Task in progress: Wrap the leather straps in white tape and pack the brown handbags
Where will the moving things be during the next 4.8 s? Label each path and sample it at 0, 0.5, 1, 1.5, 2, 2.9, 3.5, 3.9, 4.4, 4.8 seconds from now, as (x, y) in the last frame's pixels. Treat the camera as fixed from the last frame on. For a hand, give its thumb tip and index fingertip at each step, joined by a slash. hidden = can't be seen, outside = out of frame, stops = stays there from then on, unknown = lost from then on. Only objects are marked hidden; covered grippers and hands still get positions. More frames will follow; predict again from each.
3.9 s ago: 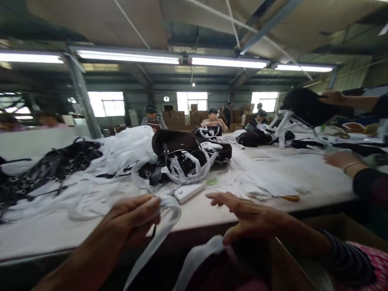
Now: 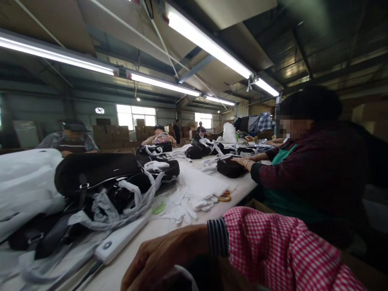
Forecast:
leather strap in white sleeve: (185, 275) outside hidden hidden hidden (3, 272) (42, 200) (44, 228) (69, 276) (38, 251)
right hand: outside outside/(108, 287) outside unknown

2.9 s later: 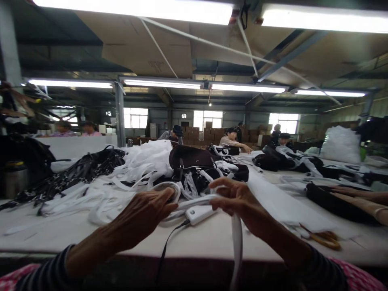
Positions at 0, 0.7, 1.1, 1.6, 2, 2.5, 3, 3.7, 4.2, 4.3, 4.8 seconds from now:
leather strap in white sleeve: (173, 196) (184, 168) (181, 184) (191, 216) (188, 194) (199, 193) (204, 227) (217, 232) (215, 222) (217, 229) (215, 229)
left hand: (176, 204)/(170, 207) (178, 152)/(188, 157) (191, 194)/(187, 191) (189, 214)/(192, 236) (179, 182)/(190, 183) (207, 205)/(204, 198) (210, 255)/(209, 230) (204, 231)/(216, 236) (218, 244)/(227, 241) (218, 246)/(226, 246) (217, 247)/(218, 247)
right hand: (209, 201)/(208, 190) (181, 199)/(177, 202) (199, 239)/(195, 243) (203, 207)/(206, 219) unknown

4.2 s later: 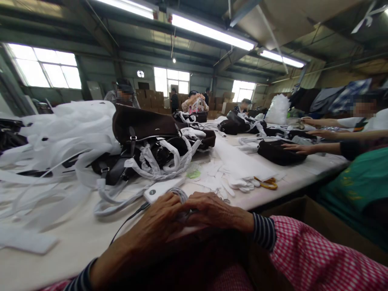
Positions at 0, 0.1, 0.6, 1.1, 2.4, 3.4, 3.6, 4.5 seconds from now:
leather strap in white sleeve: (178, 199) (181, 206) (180, 205) (180, 205) (167, 205) (175, 194) (184, 201) (181, 212)
small white tie strip: hidden hidden hidden hidden (213, 175) (208, 223) (203, 213) (184, 199)
left hand: (182, 221)/(192, 215) (181, 225)/(191, 221) (182, 222)/(183, 220) (183, 220)/(182, 227) (158, 198)/(165, 199) (186, 205)/(183, 210) (188, 212)/(187, 216) (181, 201)/(182, 200)
right hand: (187, 221)/(180, 214) (189, 227)/(184, 214) (188, 222)/(188, 216) (204, 201)/(197, 193) (213, 180)/(213, 181) (199, 218)/(193, 222) (195, 214)/(196, 221) (187, 203)/(188, 201)

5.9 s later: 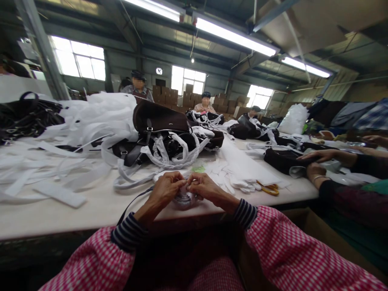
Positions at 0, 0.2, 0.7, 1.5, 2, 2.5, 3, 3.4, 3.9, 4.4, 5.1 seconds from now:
small white tie strip: (185, 188) (184, 190) (185, 190) (185, 186) (186, 188) (185, 187) (188, 185) (189, 188) (191, 192) (188, 190) (190, 198)
left hand: (186, 182)/(184, 186) (186, 182)/(182, 186) (188, 186)/(185, 188) (186, 182)/(179, 188) (185, 182)/(182, 188) (183, 180)/(181, 186) (190, 186)/(186, 188) (181, 201)/(186, 196) (189, 199)/(189, 204) (175, 197)/(180, 199) (180, 190)/(182, 190)
right hand: (188, 190)/(189, 187) (188, 190)/(188, 187) (185, 189)/(189, 188) (186, 189)/(186, 187) (187, 191)/(186, 190) (190, 193)/(190, 200) (189, 194)/(191, 190) (189, 191)/(190, 197) (192, 186)/(193, 191) (198, 179)/(198, 189) (192, 190)/(188, 194)

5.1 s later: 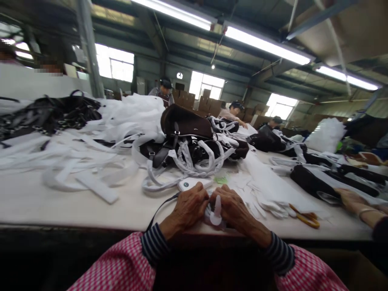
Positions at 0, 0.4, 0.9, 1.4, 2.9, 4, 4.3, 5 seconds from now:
leather strap in white sleeve: (213, 214) (214, 211) (212, 206) stops
small white tie strip: (216, 211) (218, 210) (218, 208) (216, 210) (206, 198) hidden hidden hidden
flat white foam piece: (97, 187) (97, 187) (101, 192) (121, 157) (215, 186) (196, 189) (201, 189) (209, 192)
left hand: (206, 201)/(207, 200) (209, 201)/(207, 202) (95, 190)/(107, 191) (109, 165)/(125, 152) (207, 210)/(205, 209) (205, 209)/(203, 211) (206, 207)/(206, 209) (203, 208)/(204, 207)
right hand: (217, 203)/(214, 206) (218, 203)/(215, 206) (216, 202)/(216, 205) (219, 211)/(218, 218) (233, 192)/(228, 193) (212, 201)/(210, 197) (214, 204)/(215, 201) (227, 193)/(224, 193)

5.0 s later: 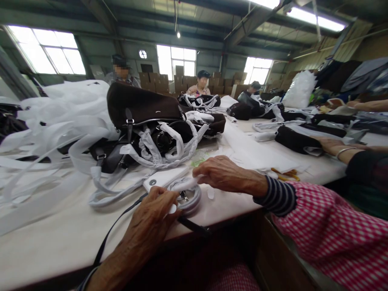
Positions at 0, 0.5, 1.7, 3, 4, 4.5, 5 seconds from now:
flat white foam piece: (184, 184) (176, 187) (169, 194) (176, 182) (206, 190) stops
left hand: (175, 206)/(178, 204) (175, 207)/(177, 208) (175, 208)/(175, 213) (169, 190)/(173, 193) unknown
right hand: (201, 180)/(198, 181) (185, 185)/(176, 188) (178, 190)/(169, 194) (187, 186)/(186, 187) (189, 187)/(192, 189) (190, 185)/(188, 183) (188, 187)/(192, 189)

